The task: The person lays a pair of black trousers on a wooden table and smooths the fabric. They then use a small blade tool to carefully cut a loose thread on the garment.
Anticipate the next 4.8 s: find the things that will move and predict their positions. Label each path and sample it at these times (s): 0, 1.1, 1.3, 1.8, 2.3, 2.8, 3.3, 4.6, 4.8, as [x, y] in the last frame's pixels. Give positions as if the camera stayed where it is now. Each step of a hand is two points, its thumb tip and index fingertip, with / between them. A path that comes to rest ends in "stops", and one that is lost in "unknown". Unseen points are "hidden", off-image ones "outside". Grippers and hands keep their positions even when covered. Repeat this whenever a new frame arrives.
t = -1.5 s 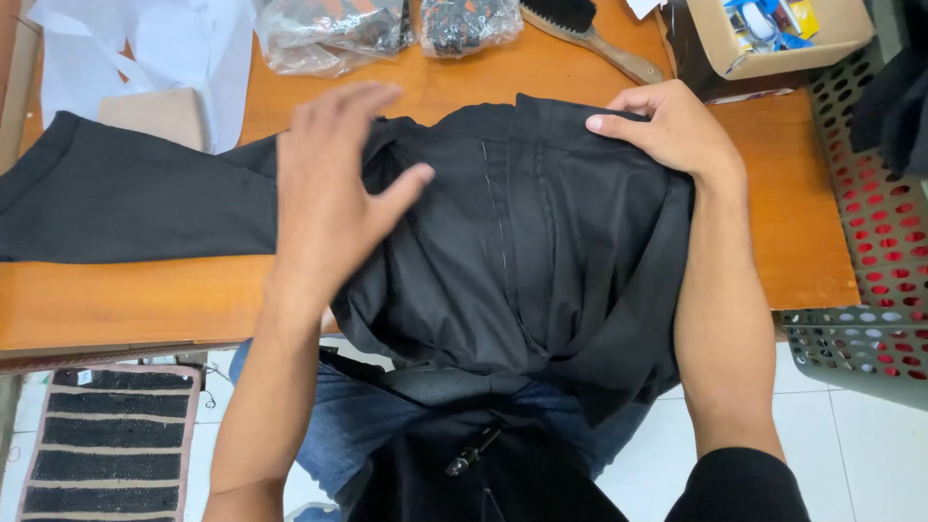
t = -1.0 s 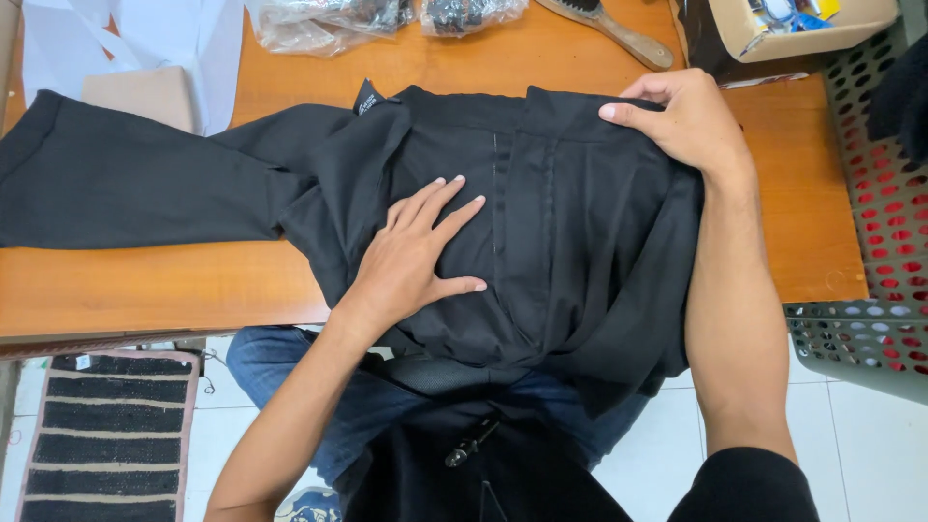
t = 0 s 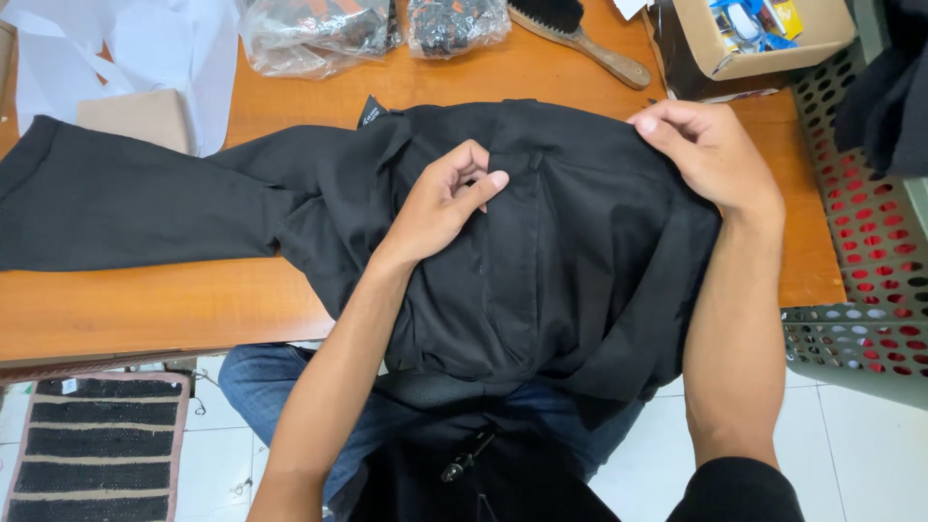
black trousers: [486, 239] [501, 278] [499, 280] [515, 271] [532, 263] [525, 263] [532, 246] [435, 217] [434, 218]
left hand: [502, 175]/[483, 189] [519, 214]/[562, 223] [514, 214]/[559, 224] [547, 202]/[536, 130] [626, 199]/[617, 182] [652, 165]/[636, 169] [726, 104]/[706, 111] [287, 70]/[287, 82] [259, 69]/[262, 52]
right hand: [638, 121]/[623, 132] [664, 206]/[679, 196] [663, 205]/[679, 198] [677, 197]/[686, 187] [686, 184]/[669, 189] [725, 263]/[722, 237] [638, 375]/[637, 372] [617, 328]/[566, 358] [619, 248]/[600, 242]

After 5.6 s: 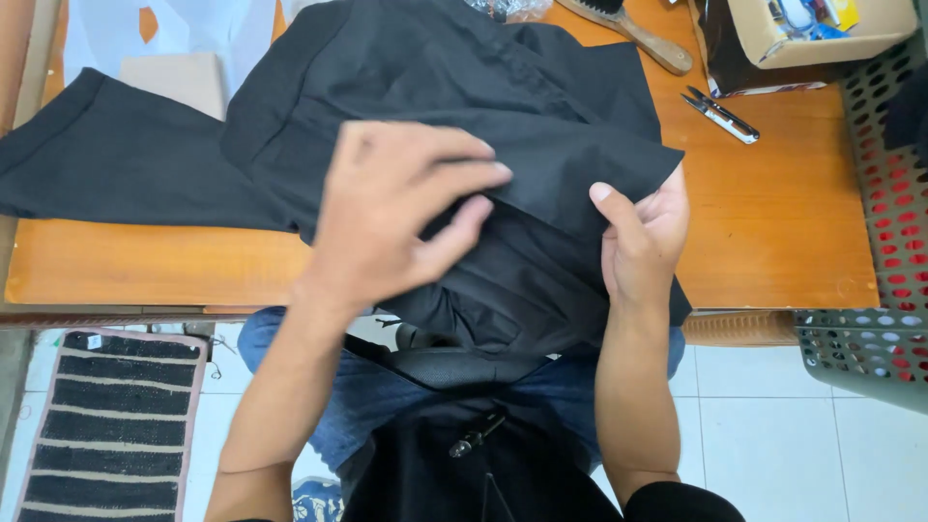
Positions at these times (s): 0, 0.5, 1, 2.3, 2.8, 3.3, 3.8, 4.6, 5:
black trousers: [508, 188] [466, 152] [456, 173] [476, 185] [446, 187] [441, 191] [456, 189] [459, 213] [458, 214]
left hand: [487, 193]/[503, 179] [547, 211]/[554, 214] [561, 387]/[517, 378] [360, 74]/[360, 63] [342, 138]/[316, 60] [332, 103]/[309, 27] [401, 45]/[379, 53] [398, 146]/[396, 146] [407, 151]/[400, 134]
right hand: [595, 185]/[640, 123] [591, 196]/[630, 135] [611, 189]/[630, 133] [745, 71]/[746, 137] [673, 90]/[720, 41] unknown

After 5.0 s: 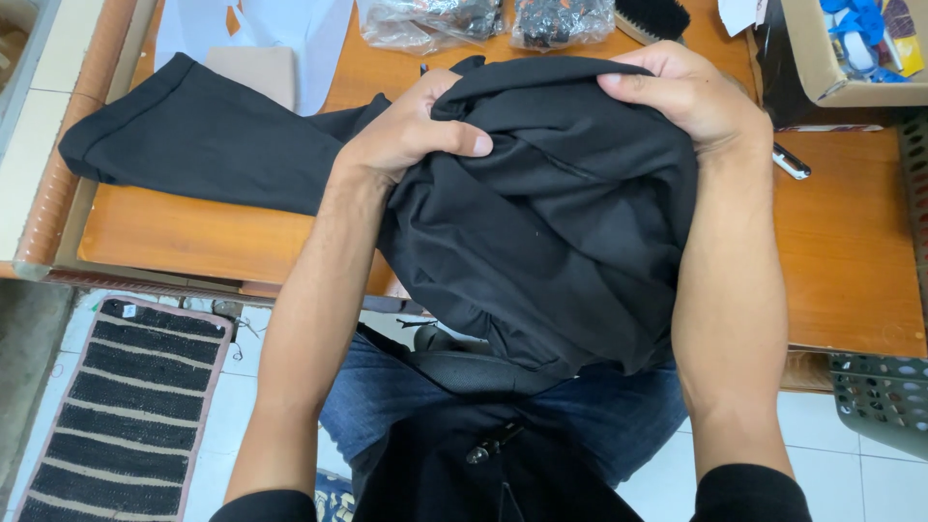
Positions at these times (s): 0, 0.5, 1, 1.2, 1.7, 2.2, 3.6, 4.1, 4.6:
black trousers: [522, 210] [514, 212] [494, 212] [506, 211] [486, 199] [516, 197] [539, 191] [535, 199] [503, 196]
left hand: [488, 144]/[480, 129] [465, 135]/[469, 92] [467, 127]/[462, 112] [463, 139]/[466, 123] [437, 129]/[427, 118] [455, 113]/[435, 110] [463, 53]/[463, 27] [396, 92]/[393, 98] [348, 185]/[342, 166]
right hand: [605, 86]/[580, 97] [568, 90]/[551, 85] [502, 182]/[482, 132] [589, 222]/[590, 192] [492, 211]/[489, 148] [663, 214]/[659, 226] [658, 237]/[652, 209] [585, 285]/[589, 264] [621, 330]/[623, 332]

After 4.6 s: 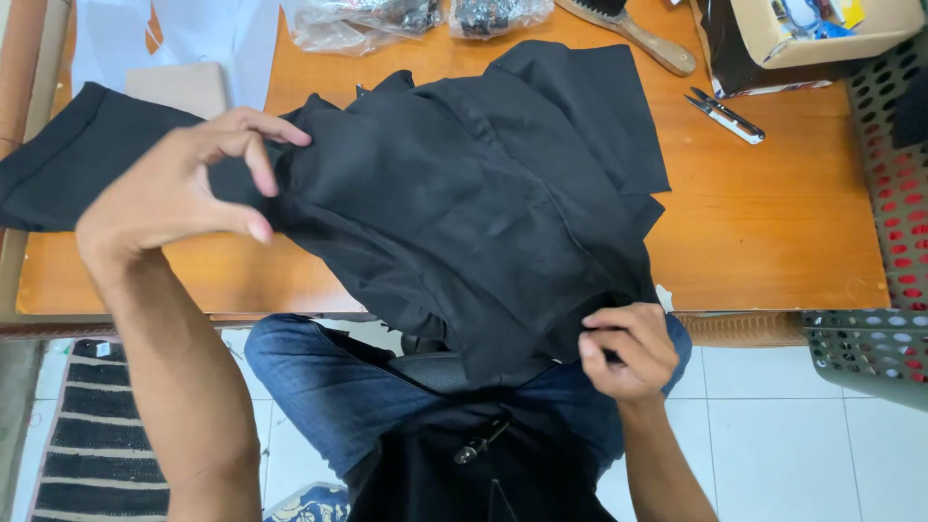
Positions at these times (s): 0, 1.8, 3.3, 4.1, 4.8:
black trousers: [450, 203] [393, 226] [442, 207] [462, 189] [399, 194]
left hand: [271, 218]/[267, 195] outside [367, 109]/[342, 78] [465, 287]/[477, 227] [457, 296]/[470, 238]
right hand: [583, 327]/[586, 328] [781, 180]/[769, 160] [914, 75]/outside [622, 199]/[616, 200] [501, 277]/[492, 258]

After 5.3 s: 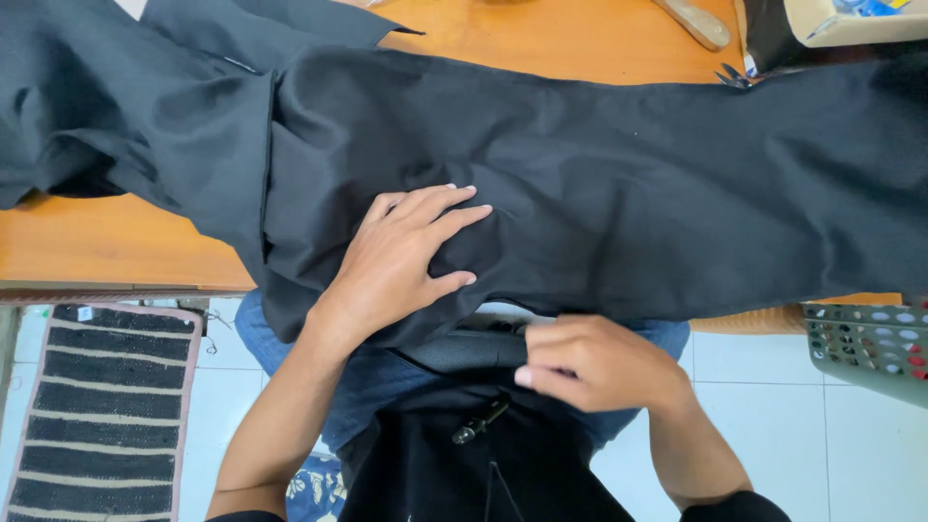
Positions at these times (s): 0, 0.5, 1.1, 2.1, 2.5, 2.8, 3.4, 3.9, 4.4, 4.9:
black trousers: [406, 167] [459, 184] [460, 187] [463, 201] [440, 220] [452, 210] [462, 215] [464, 215] [465, 211] [451, 208]
left hand: [464, 281]/[480, 216] [458, 266]/[489, 252] [441, 260]/[454, 261] [404, 280]/[414, 280] [540, 249]/[534, 207] [570, 153]/[559, 106] [534, 141]/[522, 133] [538, 142]/[522, 135] [549, 135]/[531, 133] [541, 131]/[525, 131]
right hand: [518, 379]/[544, 381] [599, 203]/[587, 172] [683, 168]/[679, 151] [767, 183]/[776, 163] [644, 151]/[639, 136] [664, 136]/[666, 122] [845, 148]/[844, 148] [839, 103]/[840, 149] [725, 323]/[723, 278] [627, 175]/[621, 172]

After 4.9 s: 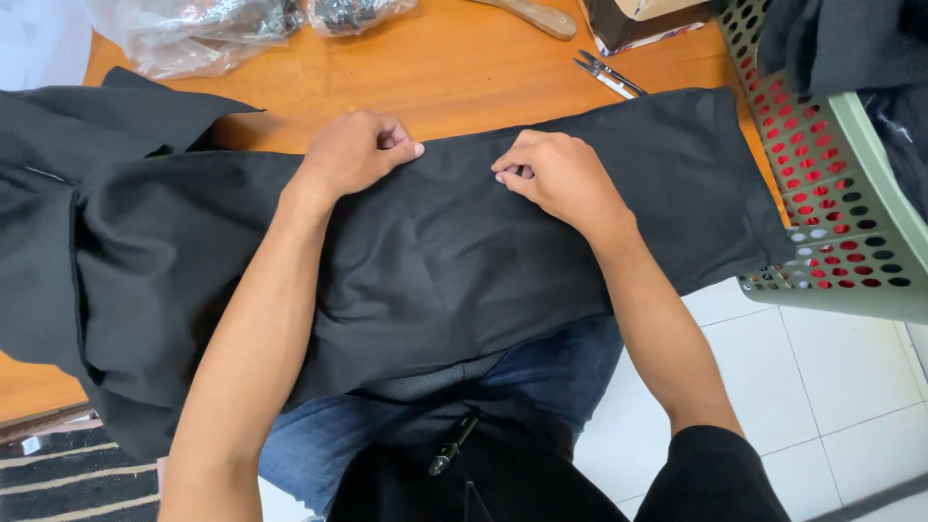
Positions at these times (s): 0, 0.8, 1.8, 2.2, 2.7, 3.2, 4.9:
black trousers: [355, 246] [357, 249] [357, 248] [356, 250] [346, 245] [243, 286] [354, 245]
left hand: [418, 154]/[405, 157] [415, 151]/[406, 155] [411, 138]/[398, 150] [412, 139]/[399, 151] [390, 127]/[386, 140] [79, 229]/[42, 190] [32, 242]/outside
right hand: [506, 176]/[500, 175] [506, 184]/[503, 181] [511, 161]/[508, 171] [507, 169]/[507, 177] [491, 144]/[487, 162] [300, 262]/[267, 211] [540, 222]/[535, 188]

